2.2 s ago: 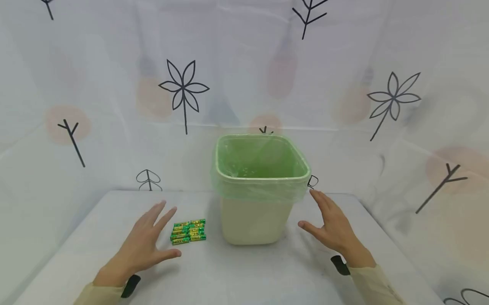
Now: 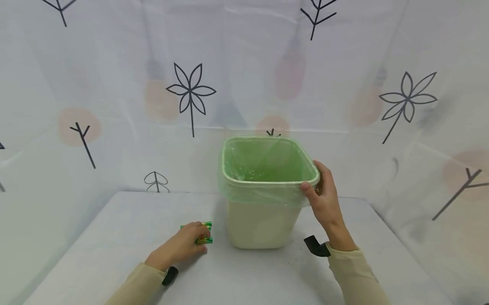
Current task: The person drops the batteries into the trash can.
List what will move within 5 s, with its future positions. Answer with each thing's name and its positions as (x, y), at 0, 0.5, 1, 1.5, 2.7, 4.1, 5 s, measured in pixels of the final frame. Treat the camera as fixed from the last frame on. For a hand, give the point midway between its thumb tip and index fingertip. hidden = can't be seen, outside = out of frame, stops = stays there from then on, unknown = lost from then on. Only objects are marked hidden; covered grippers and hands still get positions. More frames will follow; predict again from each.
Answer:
green and yellow battery: (205, 241) (206, 242) (208, 242) (209, 243) (207, 235) (243, 158) (268, 165)
left hand: (215, 246) (215, 246) (217, 246) (217, 246) (213, 238) (249, 160) (274, 168)

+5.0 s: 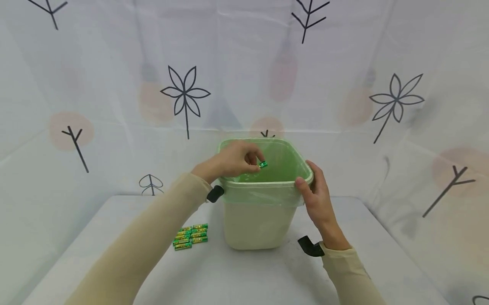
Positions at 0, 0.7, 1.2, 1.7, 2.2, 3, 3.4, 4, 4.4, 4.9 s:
left hand: (269, 168) (268, 170) (269, 168) (249, 158) (208, 172) (195, 234) (193, 245) (193, 250) (194, 252) (198, 253)

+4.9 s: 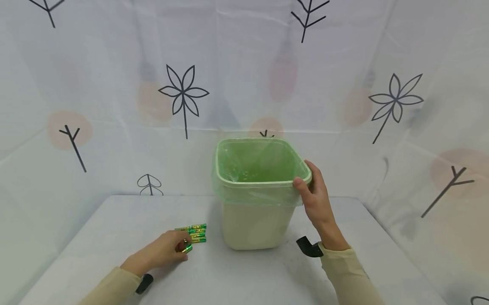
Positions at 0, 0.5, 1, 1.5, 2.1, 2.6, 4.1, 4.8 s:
green and yellow battery: (187, 249) (188, 250) (188, 250) (188, 250) (188, 242) (191, 220) (245, 153) (257, 160)
left hand: (196, 253) (198, 255) (199, 255) (199, 255) (198, 246) (200, 225) (252, 157) (265, 163)

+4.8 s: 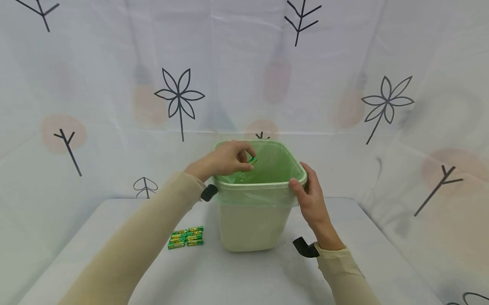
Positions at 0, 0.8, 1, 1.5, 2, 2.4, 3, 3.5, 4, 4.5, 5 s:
green and yellow battery: (176, 245) (176, 245) (176, 245) (176, 245) (176, 245) (176, 245) (176, 245) (176, 244) (176, 243) (179, 252) (180, 256)
left hand: (261, 164) (262, 168) (262, 168) (258, 161) (224, 163) (206, 192) (199, 228) (191, 240) (188, 247) (187, 256) (189, 260)

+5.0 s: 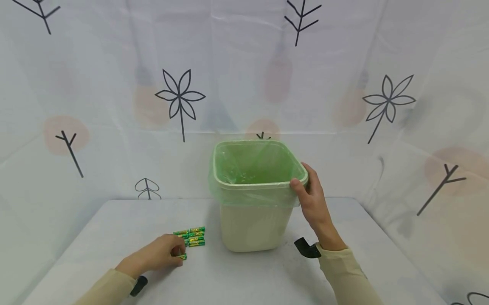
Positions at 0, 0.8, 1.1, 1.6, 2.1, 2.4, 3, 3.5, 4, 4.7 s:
green and yellow battery: (181, 257) (182, 253) (183, 237) (189, 192) (210, 154) (230, 153) (248, 168) (253, 170) hidden hidden
left hand: (190, 261) (192, 258) (191, 240) (196, 196) (217, 160) (235, 158) (256, 171) (261, 175) (263, 175) (244, 163)

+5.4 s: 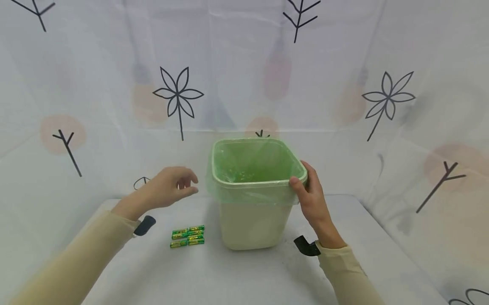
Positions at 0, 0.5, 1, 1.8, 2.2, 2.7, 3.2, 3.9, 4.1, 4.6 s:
green and yellow battery: (196, 241) (196, 241) (196, 241) (198, 242) (200, 245) (204, 247) (206, 248) (205, 248) (199, 243) (189, 223)
left hand: (203, 189) (202, 218) (205, 239) (206, 245) (208, 249) (212, 252) (214, 253) (211, 252) (207, 248) (195, 227)

